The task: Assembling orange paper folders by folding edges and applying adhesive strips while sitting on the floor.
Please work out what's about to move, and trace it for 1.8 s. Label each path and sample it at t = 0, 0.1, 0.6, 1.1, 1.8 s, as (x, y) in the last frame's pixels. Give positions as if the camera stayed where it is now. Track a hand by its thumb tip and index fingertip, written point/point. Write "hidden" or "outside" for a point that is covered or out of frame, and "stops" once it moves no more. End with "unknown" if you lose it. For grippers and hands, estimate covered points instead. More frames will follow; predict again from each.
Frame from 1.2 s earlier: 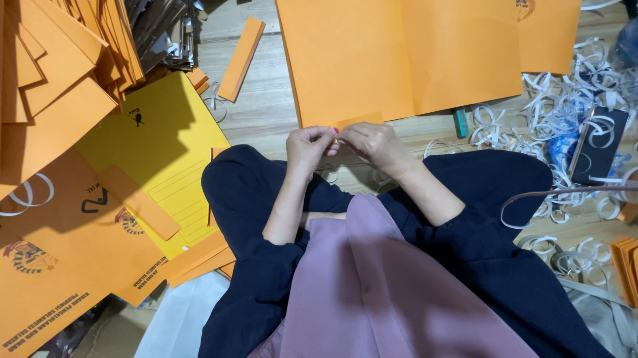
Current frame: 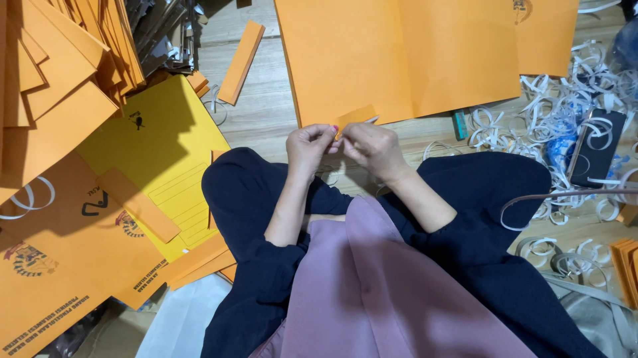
orange folded paper strip: (356, 117) (355, 113) (330, 69) (369, 76) (359, 109)
white adhesive backing strip: (368, 122) (372, 118) (481, 121) hidden hidden
left hand: (332, 130)/(333, 130) (327, 128)/(328, 129) (318, 120)/(311, 123) (318, 108)/(318, 95) (314, 130)/(313, 121)
right hand: (345, 136)/(346, 134) (376, 125)/(374, 117) (490, 111)/(495, 92) (415, 87)/(413, 80) (398, 105)/(406, 101)

